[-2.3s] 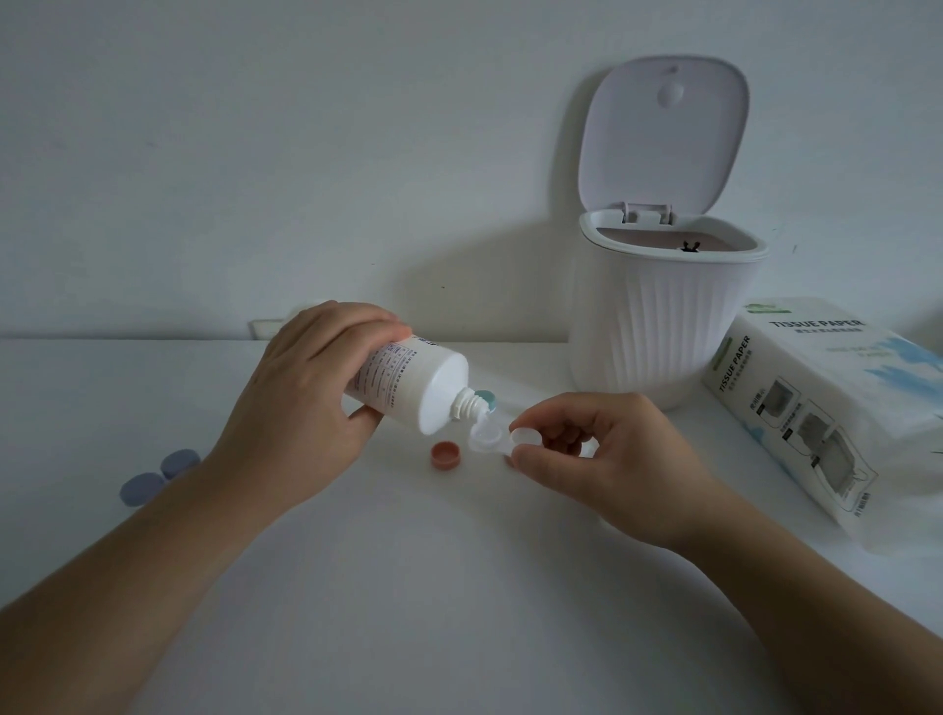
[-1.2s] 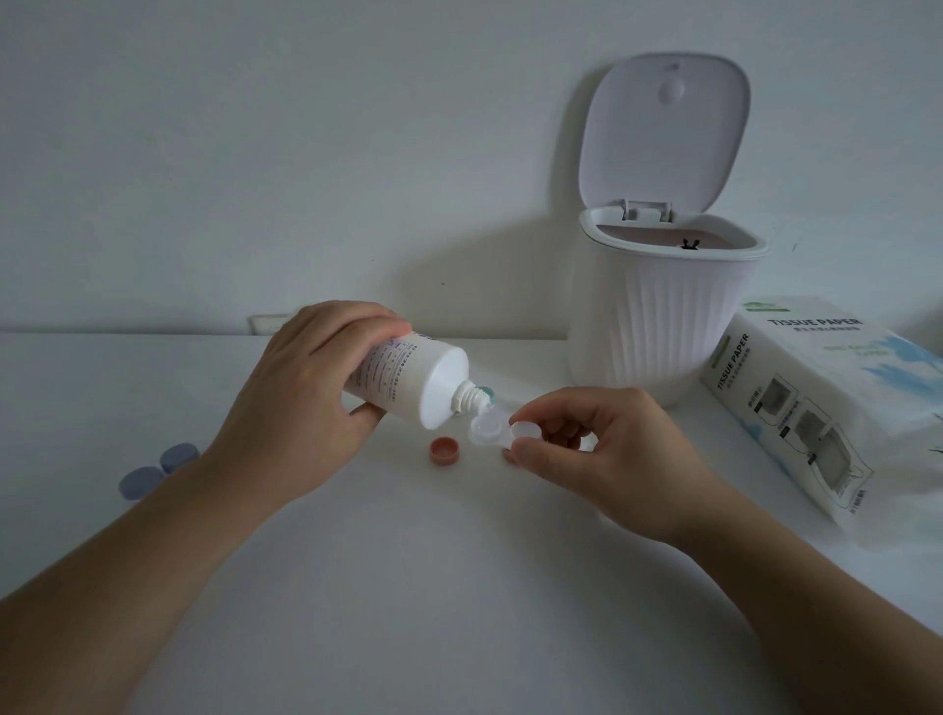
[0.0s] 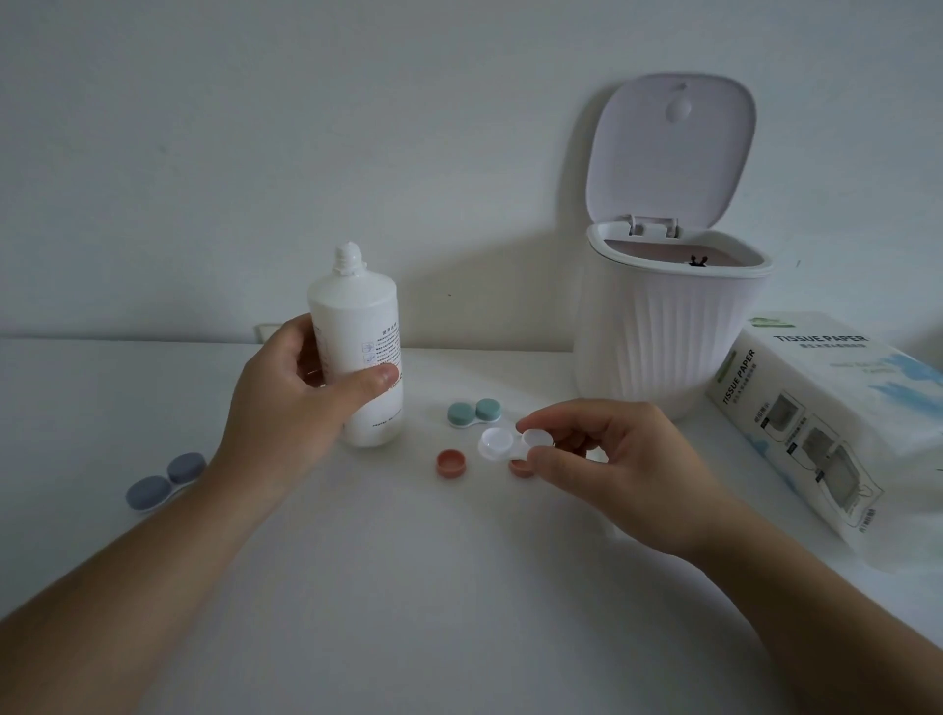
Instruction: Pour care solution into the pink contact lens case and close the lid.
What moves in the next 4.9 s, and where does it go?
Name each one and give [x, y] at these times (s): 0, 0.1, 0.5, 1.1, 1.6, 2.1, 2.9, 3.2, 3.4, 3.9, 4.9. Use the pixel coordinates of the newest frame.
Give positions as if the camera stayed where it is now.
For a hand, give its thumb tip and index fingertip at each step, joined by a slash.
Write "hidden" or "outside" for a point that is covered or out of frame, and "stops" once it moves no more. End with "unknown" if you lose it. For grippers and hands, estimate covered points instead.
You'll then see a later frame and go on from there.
white contact lens case base: [516, 442] [515, 444] [511, 442] [506, 441] [498, 454] [492, 460] [491, 463] [484, 456] [481, 450] stops
salmon pink lens case cap: [522, 467] [522, 467] [522, 467] [522, 467] [522, 467] [522, 467] [545, 419] [554, 401] [517, 408] [505, 442] [497, 443]
left hand: [387, 374]/[361, 329] [386, 374]/[359, 330] [390, 371]/[348, 314] [451, 411]/[449, 361] [492, 477]/[494, 441] [486, 475]/[486, 448] [484, 479]/[486, 453] [477, 471]/[481, 440] [479, 466]/[474, 438] [479, 464]/[480, 439] [486, 459]/[487, 436]
right hand: [534, 450]/[515, 428] [534, 452]/[515, 430] [521, 458]/[517, 436] [525, 453]/[509, 434] [515, 467]/[500, 441] [542, 422]/[534, 421] [523, 454]/[528, 453] [543, 409]/[556, 401] [532, 419]/[546, 406] [509, 453]/[491, 417] [511, 456]/[492, 415]

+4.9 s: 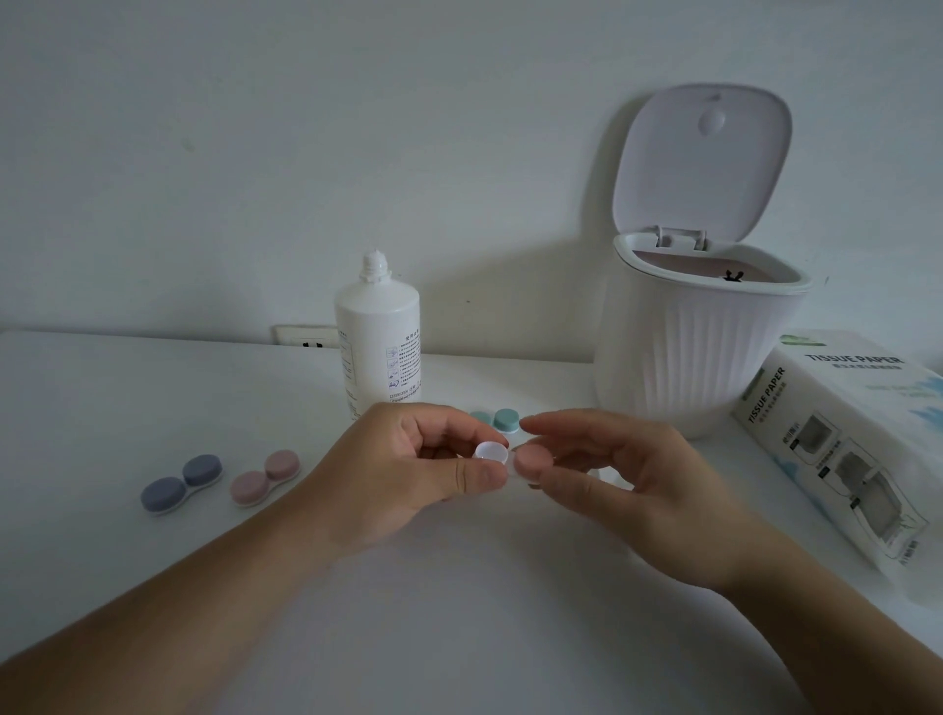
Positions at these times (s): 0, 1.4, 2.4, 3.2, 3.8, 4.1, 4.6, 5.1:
white contact lens case base: [511, 461] [512, 462] [514, 467] [527, 461] stops
salmon pink lens case cap: [532, 460] [535, 463] [535, 466] [549, 457] stops
salmon pink lens case cap: [472, 471] [472, 471] [472, 471] [472, 471] [472, 471] [470, 472] [469, 434] [452, 410]
left hand: [513, 474]/[513, 449] [510, 475]/[511, 449] [512, 484]/[512, 457] [505, 491]/[504, 431] [483, 482]/[483, 440] [483, 474]/[491, 446] [471, 436]/[484, 429] [472, 421]/[448, 408]
right hand: [542, 473]/[520, 428] [533, 487]/[517, 423] [529, 480]/[520, 467] [541, 471]/[531, 456] stops

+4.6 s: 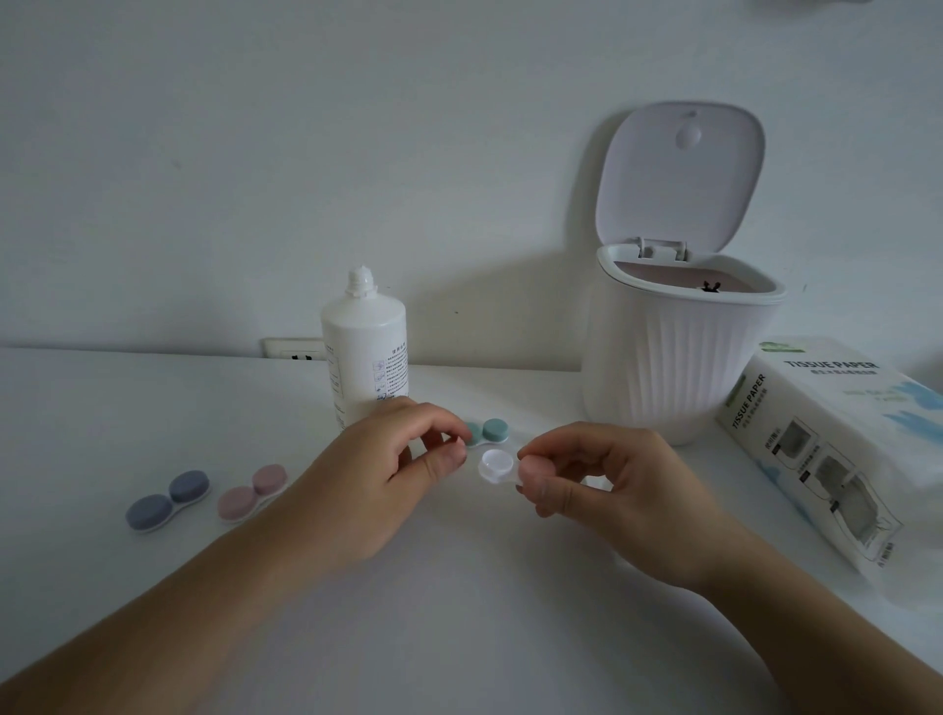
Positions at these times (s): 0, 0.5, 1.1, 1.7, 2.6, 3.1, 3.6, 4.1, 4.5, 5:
white contact lens case base: [516, 470] [516, 472] [512, 478] [505, 481] [507, 478] [508, 478] [507, 478] [505, 484] [502, 490] [501, 495]
salmon pink lens case cap: [536, 470] [535, 472] [531, 478] [524, 480] [527, 477] [527, 477] [527, 477] [525, 481] [523, 488] [521, 491]
salmon pink lens case cap: [454, 447] [435, 424] [463, 440] [486, 471] [489, 473] [489, 471] [487, 472] [485, 480] [482, 484] [481, 489]
left hand: [458, 448]/[471, 441] [457, 433]/[434, 420] [474, 452]/[457, 437] [497, 490]/[489, 472] [492, 490]/[509, 470] [490, 488]/[506, 442] [493, 490]/[509, 438] [501, 512]/[503, 453] [493, 508]/[479, 488] [495, 517]/[481, 491]
right hand: [528, 475]/[520, 471] [527, 480]/[519, 473] [523, 490]/[517, 476] [510, 497]/[510, 481] [515, 495]/[509, 475] [519, 492]/[511, 472] [518, 493]/[509, 471] [514, 497]/[506, 473] [508, 507]/[504, 482] [511, 513]/[503, 486]

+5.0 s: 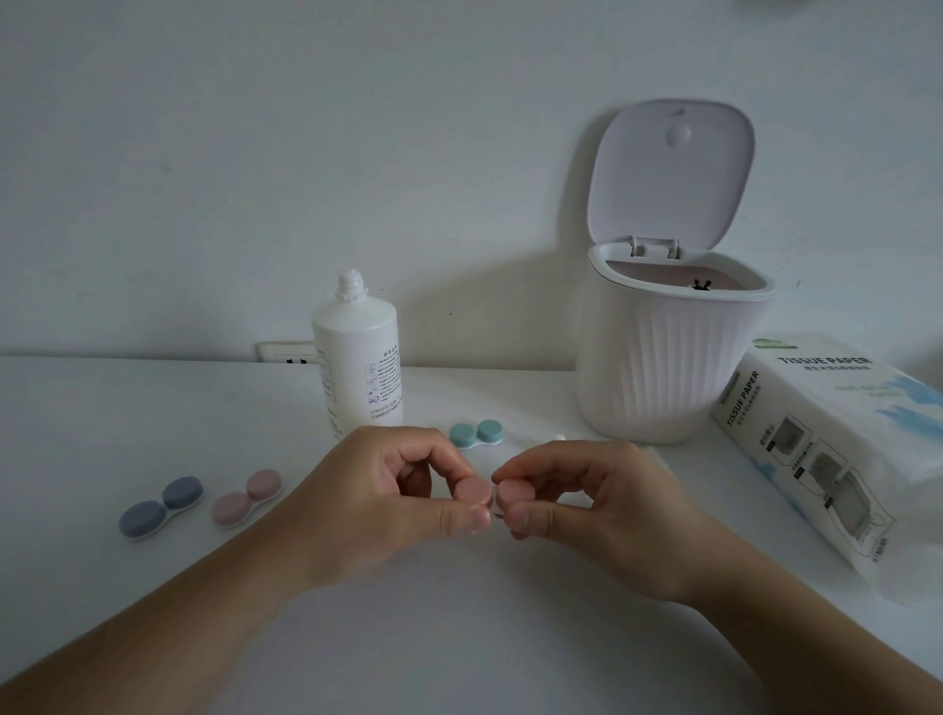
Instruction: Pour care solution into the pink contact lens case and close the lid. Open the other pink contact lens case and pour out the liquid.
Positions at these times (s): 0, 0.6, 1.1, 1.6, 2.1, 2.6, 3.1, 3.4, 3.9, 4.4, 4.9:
white contact lens case base: [494, 497] [468, 475] stops
salmon pink lens case cap: [514, 492] [484, 466] [475, 466] stops
salmon pink lens case cap: [473, 491] [453, 473] stops
white contact lens case base: [249, 501] [249, 501] [249, 501] [255, 501] [260, 500] [489, 520] [498, 539] [494, 548] stops
light pink lens case cap: [264, 484] [264, 484] [264, 484] [274, 484] [284, 485] [509, 513] [517, 532] [514, 541] stops
light pink lens case cap: [231, 509] [231, 509] [231, 509] [238, 507] [244, 505] [470, 511] [479, 533] [475, 543] stops
left hand: [487, 520]/[474, 493] [465, 491]/[459, 473] [467, 485]/[435, 466] [288, 464]/[271, 449] [281, 490]/[244, 513] [485, 516]/[461, 507] [497, 552]/[490, 532] [498, 563]/[491, 545] [498, 560]/[491, 538] [492, 560]/[483, 547] [493, 567]/[491, 546]
right hand: [504, 515]/[496, 488] [523, 485]/[517, 457] [521, 516]/[513, 493] [525, 520]/[521, 509] [525, 517]/[524, 510] [522, 536]/[520, 496] [506, 553]/[518, 526] [504, 564]/[517, 533] [504, 559]/[518, 535] [508, 557]/[517, 542] [503, 549]/[497, 523]

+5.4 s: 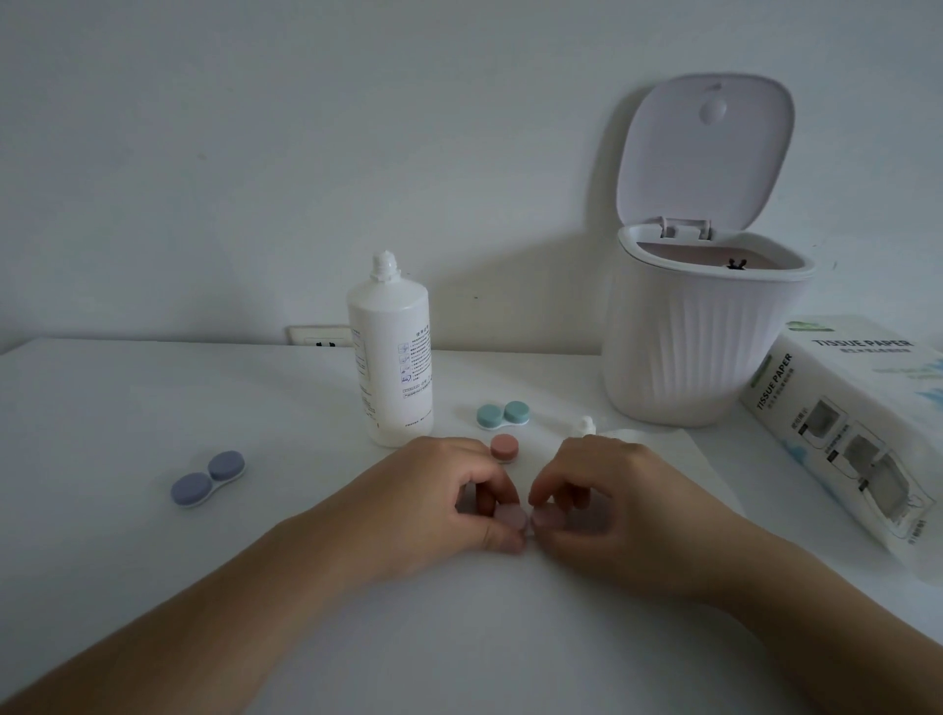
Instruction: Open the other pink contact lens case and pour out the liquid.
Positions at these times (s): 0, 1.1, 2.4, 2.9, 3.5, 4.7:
light pink lens case cap: [548, 516] [556, 490] [556, 467] stops
left hand: [529, 546]/[519, 519] [528, 545]/[519, 516] [526, 546]/[520, 518] [525, 539]/[525, 521] [529, 535]/[522, 513] [518, 528]/[535, 487]
right hand: [545, 528]/[532, 510] [551, 500]/[527, 479] [548, 543]/[537, 502] [545, 537]/[550, 510] stops

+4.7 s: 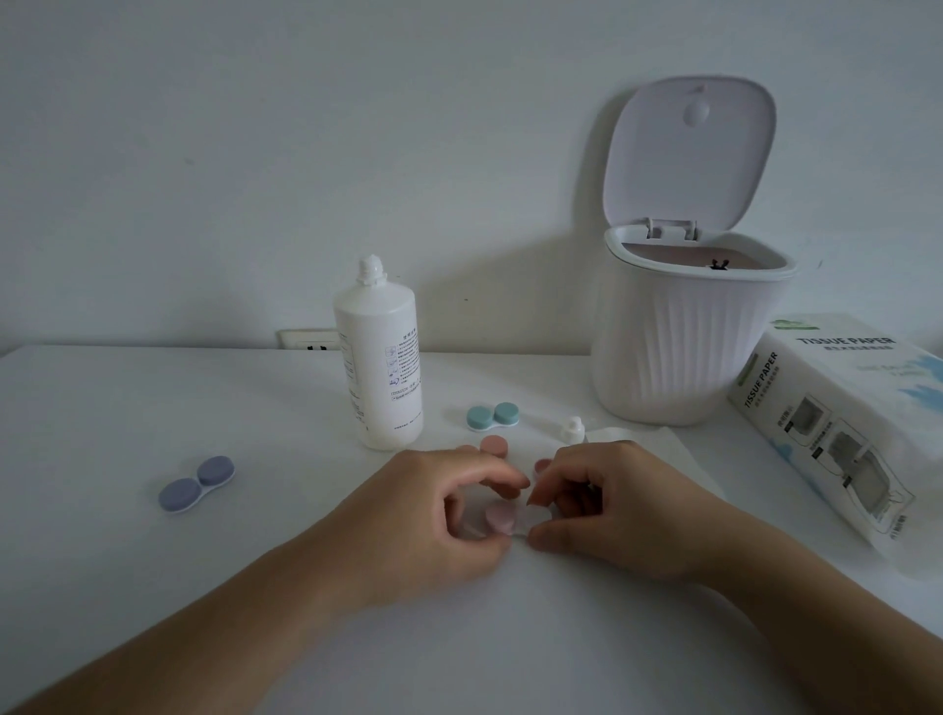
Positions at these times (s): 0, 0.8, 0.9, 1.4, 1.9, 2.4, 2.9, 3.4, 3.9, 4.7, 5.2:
white contact lens case base: [517, 520] [519, 520] [518, 521] [518, 521] [518, 521] [517, 522] [518, 522] [519, 523] [517, 521] [520, 443] [607, 216]
light pink lens case cap: [500, 515] [500, 514] [500, 517] [499, 506] [462, 464] [462, 481] hidden hidden hidden hidden [458, 476]
left hand: [506, 529]/[523, 488] [516, 530]/[526, 476] [501, 530]/[530, 486] [524, 523]/[523, 501] [482, 476]/[459, 467] [482, 492]/[455, 471] [501, 550]/[498, 497] [512, 546]/[504, 518] [505, 534]/[499, 520] [510, 454]/[507, 441] [594, 220]/[583, 222]
right hand: [532, 535]/[539, 511] [531, 536]/[540, 513] [532, 536]/[542, 514] [529, 537]/[544, 515] [534, 537]/[540, 514] [532, 538]/[539, 516] [535, 538]/[533, 514] [537, 543]/[526, 506] [641, 465]/[629, 446] [637, 485]/[641, 469] [639, 482]/[640, 468]

